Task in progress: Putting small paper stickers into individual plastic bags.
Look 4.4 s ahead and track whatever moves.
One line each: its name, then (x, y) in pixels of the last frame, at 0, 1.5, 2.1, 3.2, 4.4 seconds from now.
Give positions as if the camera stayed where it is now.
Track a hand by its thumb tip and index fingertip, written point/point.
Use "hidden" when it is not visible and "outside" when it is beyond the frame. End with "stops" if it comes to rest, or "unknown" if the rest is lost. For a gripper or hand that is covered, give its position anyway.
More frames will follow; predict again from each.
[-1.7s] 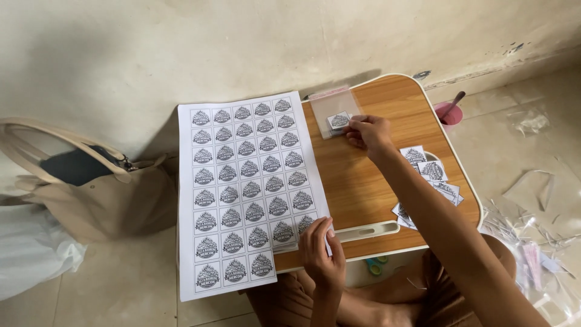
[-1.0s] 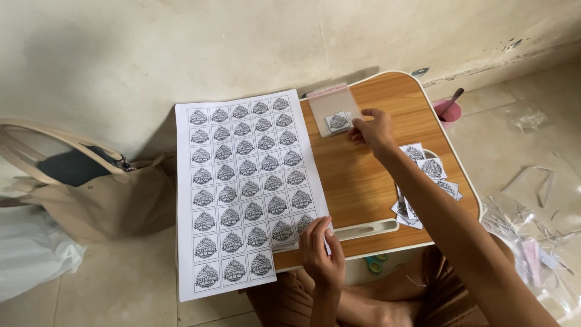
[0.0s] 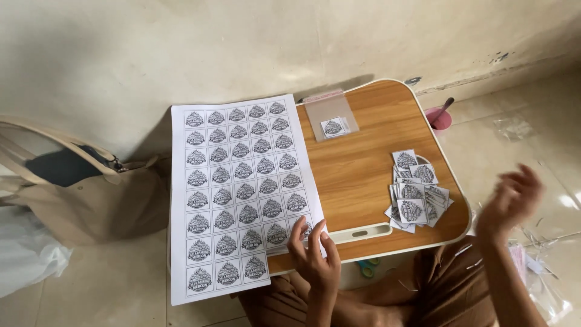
clear plastic bag with pink seal strip: hidden hidden (418, 224) (362, 224) (375, 213)
left hand: (323, 233)/(323, 222) (355, 243)/(347, 223) (384, 236)/(384, 229) (382, 239)/(374, 231) (389, 238)/(387, 236)

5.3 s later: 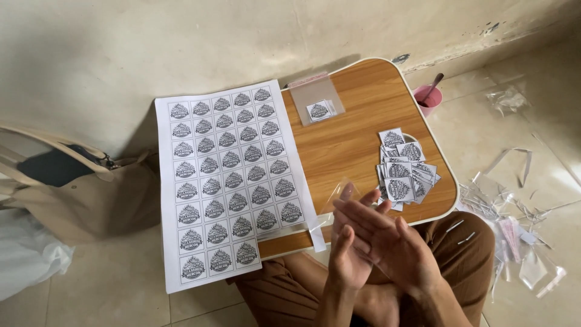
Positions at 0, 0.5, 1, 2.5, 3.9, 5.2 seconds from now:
clear plastic bag with pink seal strip: (354, 213) (347, 224) (314, 212) (324, 195) (328, 194) (323, 196)
square paper logo sticker: (399, 189) (399, 189) (399, 189) (400, 187) (403, 160) (396, 180)
left hand: (350, 233)/(353, 182) (338, 224)/(325, 183) (294, 207)/(285, 176) (301, 183)/(294, 155) (303, 184)/(298, 157) (297, 187)/(293, 161)
right hand: (399, 219)/(349, 201) (384, 213)/(343, 200) (420, 201)/(418, 187) (412, 180)/(427, 161) (412, 166)/(412, 153) (403, 184)/(411, 182)

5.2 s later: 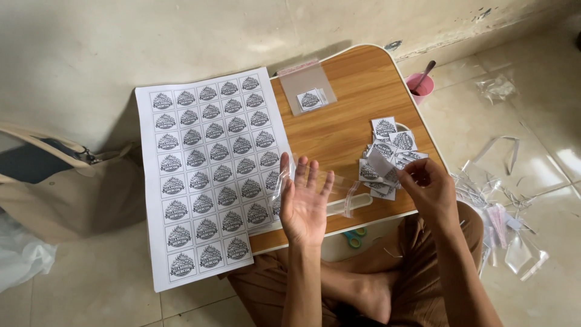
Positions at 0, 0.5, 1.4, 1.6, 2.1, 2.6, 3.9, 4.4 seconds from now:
clear plastic bag with pink seal strip: (316, 189) (316, 189) (329, 188) (331, 190) (333, 197) (345, 201) (369, 187) (357, 171)
square paper logo sticker: (389, 172) (401, 165) (357, 192) (349, 195) (329, 193) (330, 187) (350, 190) (326, 186)
square paper sticker with blank white back: (378, 163) (371, 152) stops
left hand: (288, 180)/(284, 153) (288, 180)/(283, 153) (316, 188)/(292, 155) (316, 193)/(295, 158) (314, 196)/(303, 160) (333, 198)/(326, 162) (328, 187)/(339, 180) (319, 189)/(322, 188)
right hand: (396, 176)/(403, 173) (416, 166)/(416, 159) (371, 197)/(376, 186) (365, 201)/(366, 196) (356, 219)/(342, 203) (366, 215)/(343, 204) (386, 203)/(374, 204) (419, 189)/(430, 178)

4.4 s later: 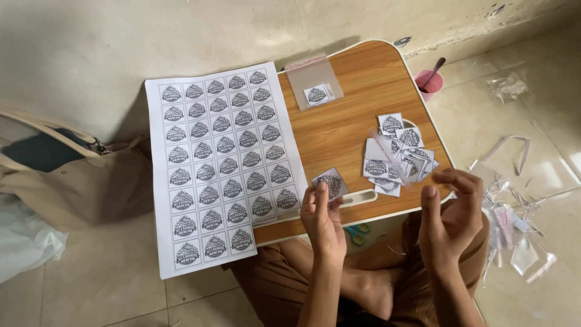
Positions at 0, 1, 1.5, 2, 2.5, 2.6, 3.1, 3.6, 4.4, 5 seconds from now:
clear plastic bag with pink seal strip: (361, 170) (383, 163) (339, 165) (337, 158) (309, 87) stops
square paper logo sticker: (330, 184) (359, 184) (347, 191) (359, 181) (330, 97) (317, 90) (311, 92) (312, 94) (307, 98) (307, 98)
left hand: (323, 187)/(326, 187) (339, 194)/(331, 174) (335, 191)/(334, 187) (336, 191)/(333, 179) (307, 205)/(307, 192) (307, 207)/(304, 194) (306, 206)/(303, 192) (304, 206)/(300, 193) stops
right hand: (424, 189)/(435, 178) (378, 192)/(374, 187) (378, 189)/(367, 187) (378, 180)/(372, 184) (349, 97)/(346, 102) (339, 91)/(333, 96) (327, 89)/(325, 95) (335, 91)/(337, 90) (360, 92)/(367, 74) (497, 194)/(522, 183)

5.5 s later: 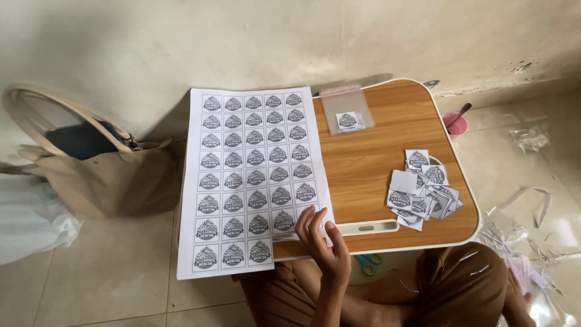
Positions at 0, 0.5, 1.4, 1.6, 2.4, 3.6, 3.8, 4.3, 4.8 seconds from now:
clear plastic bag with pink seal strip: hidden hidden hidden hidden (368, 222) (372, 191) (367, 194) (369, 196) (377, 197)
left hand: (329, 223)/(326, 209) (328, 224)/(325, 210) (341, 229)/(340, 213) (373, 227)/(376, 212) (330, 211)/(329, 194) (356, 221)/(360, 206) (353, 218)/(354, 207) (361, 216)/(359, 223) (375, 224)/(367, 214)
right hand: (485, 267)/(500, 256) (497, 286)/(522, 272) outside/(574, 240) (571, 209)/(564, 202) (423, 235)/(420, 217) (368, 244)/(365, 219) (374, 240)/(371, 222) (368, 241)/(383, 218) (383, 231)/(384, 213)

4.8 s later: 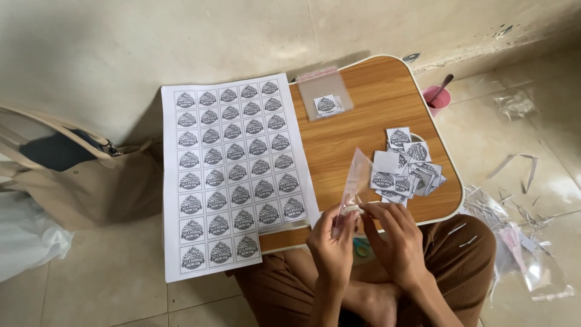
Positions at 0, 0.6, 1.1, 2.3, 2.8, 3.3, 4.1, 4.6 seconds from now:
clear plastic bag with pink seal strip: (357, 186) (348, 184) (348, 193) (349, 193) (349, 184) (376, 189) (366, 204) (369, 205)
left hand: (356, 214)/(347, 205) (352, 211)/(349, 214) (363, 215)/(351, 223) (352, 210)/(346, 216) (343, 208)/(340, 205) (370, 220)/(370, 209) (357, 201)/(357, 189) (359, 205)/(353, 190)
right hand: (366, 220)/(365, 202) (356, 229)/(362, 206) (365, 227)/(364, 214) (368, 221)/(373, 212) (358, 240)/(352, 215) (404, 202)/(377, 190) (410, 221)/(380, 212) (425, 216)/(375, 204)

